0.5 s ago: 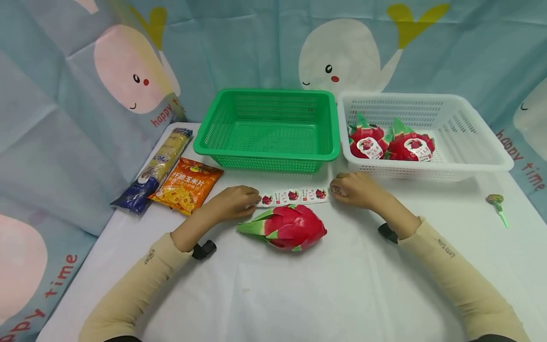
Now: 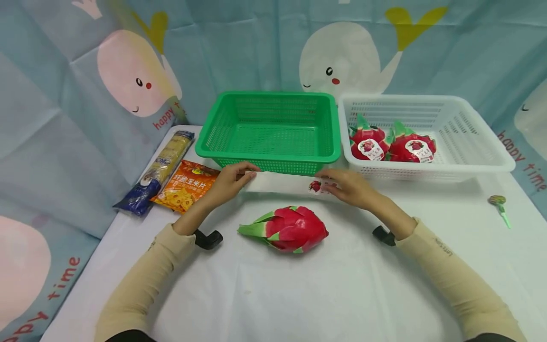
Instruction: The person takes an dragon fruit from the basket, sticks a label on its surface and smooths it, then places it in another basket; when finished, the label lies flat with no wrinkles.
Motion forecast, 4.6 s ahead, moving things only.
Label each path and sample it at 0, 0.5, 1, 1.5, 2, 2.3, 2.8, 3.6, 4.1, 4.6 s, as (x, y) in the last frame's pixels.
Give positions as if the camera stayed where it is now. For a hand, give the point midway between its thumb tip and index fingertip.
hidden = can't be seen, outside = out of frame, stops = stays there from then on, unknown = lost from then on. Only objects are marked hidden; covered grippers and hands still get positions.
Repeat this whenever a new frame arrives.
white label backing strip: (287, 184) (291, 188) (286, 189) (287, 198) stops
red and white fruit sticker: (320, 187) (324, 192) (337, 191) (329, 198) (322, 203) (318, 227) (314, 226) (306, 220) stops
left hand: (253, 174) (255, 174) (244, 179) (291, 183) (304, 199) (300, 224) (304, 221) (300, 219) stops
right hand: (314, 186) (315, 188) (331, 181) (315, 183) (327, 198) (321, 217) (310, 218) (307, 211) (309, 217) (304, 220)

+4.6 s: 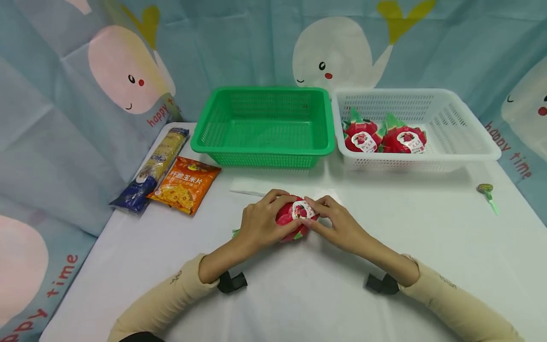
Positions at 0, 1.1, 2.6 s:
red dragon fruit: (288, 219) (279, 225) hidden
left hand: (294, 211) (238, 163) (227, 153)
right hand: (300, 213) (271, 225) unknown

